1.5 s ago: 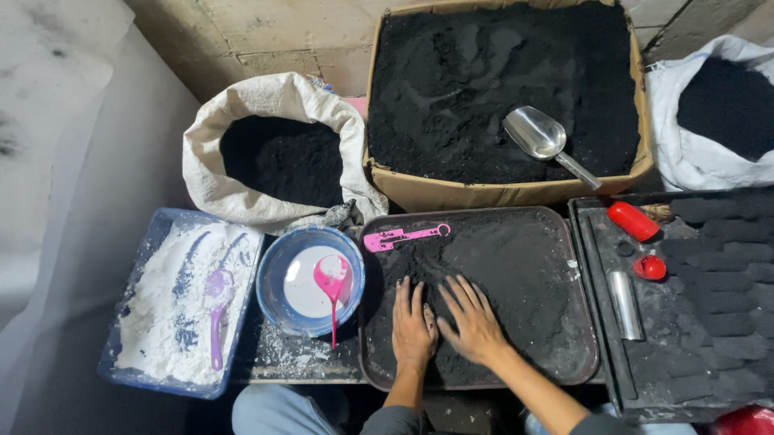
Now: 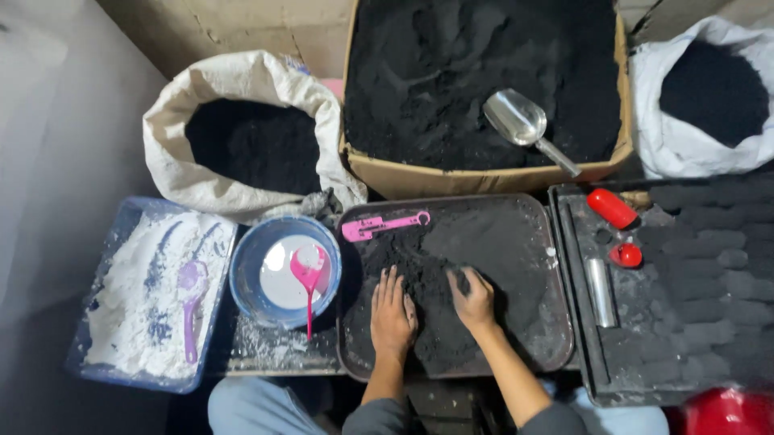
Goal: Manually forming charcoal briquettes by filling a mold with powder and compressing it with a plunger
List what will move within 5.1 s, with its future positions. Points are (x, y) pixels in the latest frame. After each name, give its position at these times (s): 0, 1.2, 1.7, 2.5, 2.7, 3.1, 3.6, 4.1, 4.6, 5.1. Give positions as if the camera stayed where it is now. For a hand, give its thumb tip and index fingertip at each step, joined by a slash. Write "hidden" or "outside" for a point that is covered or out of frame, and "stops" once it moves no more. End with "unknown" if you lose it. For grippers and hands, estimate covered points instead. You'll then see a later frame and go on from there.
right hand: (451, 274)/(457, 272) (409, 286)/(411, 257) (425, 284)/(428, 254) (438, 304)/(451, 271) (447, 308)/(458, 274) (451, 296)/(460, 267) (446, 296)/(454, 270) (447, 307)/(450, 279) (414, 290)/(414, 261) (418, 298)/(432, 299)

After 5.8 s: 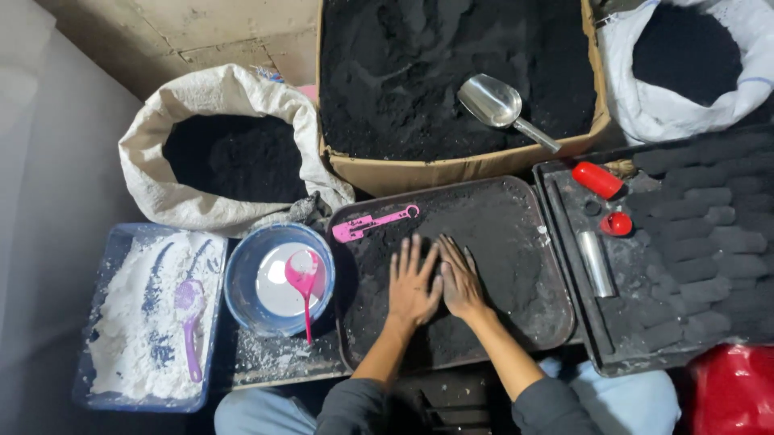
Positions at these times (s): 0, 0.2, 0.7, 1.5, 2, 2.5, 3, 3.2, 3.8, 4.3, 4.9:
shiny metal tube mold: (596, 265) (596, 265) (596, 265) (596, 265) (596, 265) (596, 265) (592, 256) (601, 245) (530, 249) (487, 254) (446, 271)
left hand: (442, 278)/(437, 244) (459, 271)/(451, 236) (415, 284)/(411, 258) (404, 280)/(402, 261) (464, 307)/(466, 280) (481, 293)/(482, 259) (441, 277)/(439, 250) (461, 294)/(464, 260) (463, 290)/(424, 259) (455, 279)/(431, 248) (463, 287)/(446, 249)
right hand: (445, 263)/(438, 241) (462, 276)/(460, 251) (409, 263)/(409, 237) (434, 275)/(433, 248) (473, 274)/(468, 270) (483, 250)/(496, 269) (584, 266)/(600, 261) (590, 261)/(612, 248) (521, 265)/(546, 250) (477, 268)/(501, 255) (456, 281)/(456, 252)

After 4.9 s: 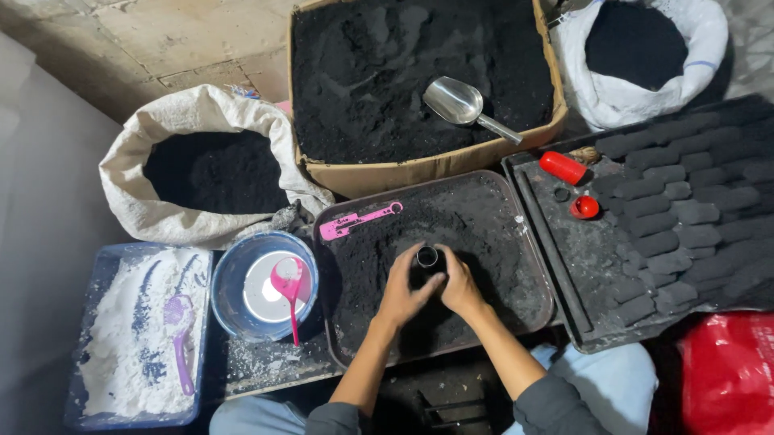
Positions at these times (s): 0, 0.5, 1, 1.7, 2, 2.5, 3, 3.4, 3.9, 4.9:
shiny metal tube mold: (426, 265) (421, 260) (434, 267) (415, 270) stops
left hand: (442, 278)/(424, 243) (436, 257)/(424, 244) (431, 290)/(430, 243) (431, 267)/(423, 259) (432, 271)/(423, 263) (431, 276)/(422, 268) (430, 276)/(420, 268) (431, 278)/(421, 269) (431, 270)/(422, 267) (427, 277)/(420, 263)
right hand: (439, 275)/(436, 247) (461, 281)/(476, 248) (427, 275)/(433, 252) (443, 309)/(447, 253) (450, 290)/(445, 252) (373, 257)/(357, 244) (420, 258)/(416, 251) (411, 260)/(404, 241) (436, 236)/(449, 256) (434, 243)/(425, 228)

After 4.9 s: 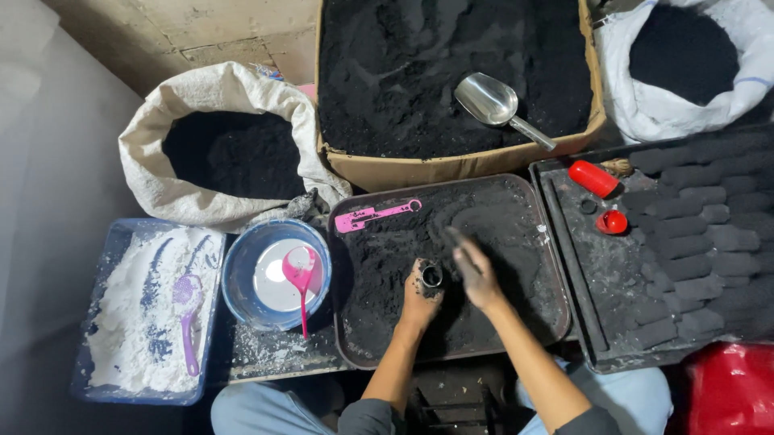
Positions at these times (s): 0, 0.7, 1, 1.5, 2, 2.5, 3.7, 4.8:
right hand: (455, 249)/(447, 232) (456, 318)/(459, 308) (476, 250)/(473, 271) (426, 258)/(417, 261) (437, 243)/(438, 220) (450, 345)/(457, 304) (450, 235)/(440, 261) (423, 259)/(416, 254)

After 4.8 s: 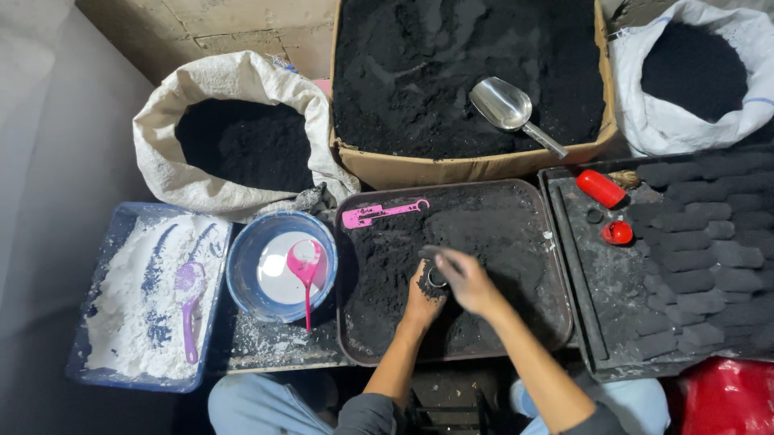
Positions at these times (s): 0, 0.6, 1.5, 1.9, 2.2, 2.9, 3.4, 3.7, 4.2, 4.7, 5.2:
long dark plunger rod: (580, 272) (580, 272) (568, 262) (587, 244) (679, 225) (525, 238) (476, 245) (445, 253) (505, 245) (451, 253) (471, 239)
left hand: (444, 287)/(445, 260) (446, 278)/(444, 269) (455, 273)/(444, 272) (450, 274)/(444, 271) (448, 275)/(445, 273) (445, 280)/(443, 268) (447, 278)/(443, 267) (448, 271)/(445, 265) (442, 278)/(442, 270) (457, 269)/(448, 269) (460, 279)/(444, 277)
right hand: (431, 257)/(424, 252) (440, 310)/(437, 279) (565, 252)/(577, 253) (582, 243)/(590, 238) (670, 225)/(638, 240) (535, 250)/(494, 249) (484, 259)/(457, 262) (478, 253)/(453, 263) (514, 251)/(479, 258) (462, 265)/(439, 271) (474, 247)/(452, 258)

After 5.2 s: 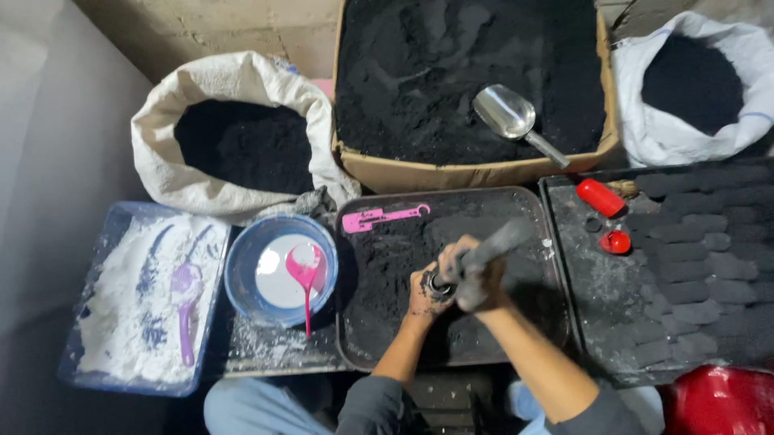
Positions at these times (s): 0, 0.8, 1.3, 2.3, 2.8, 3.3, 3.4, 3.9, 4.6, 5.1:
long dark plunger rod: (480, 255) (460, 245) (467, 246) (458, 262) (482, 279) (503, 254) (497, 258) (473, 260) (475, 272) (467, 260)
left hand: (459, 285)/(443, 283) (460, 281)/(445, 278) (463, 289)/(444, 281) (458, 291)/(455, 259) (458, 290)/(443, 284) (456, 289)/(439, 287) (456, 291)/(439, 285) (458, 282)/(441, 283) (453, 292)/(442, 288) (453, 281)/(443, 274)
right hand: (481, 261)/(455, 269) (461, 252)/(445, 265) (472, 254)/(451, 268) (426, 272)/(426, 277) (434, 287)/(435, 294) (453, 272)/(451, 284) (449, 272)/(449, 286) (449, 263)/(450, 280) (447, 252)/(463, 285) (441, 225)/(455, 275)

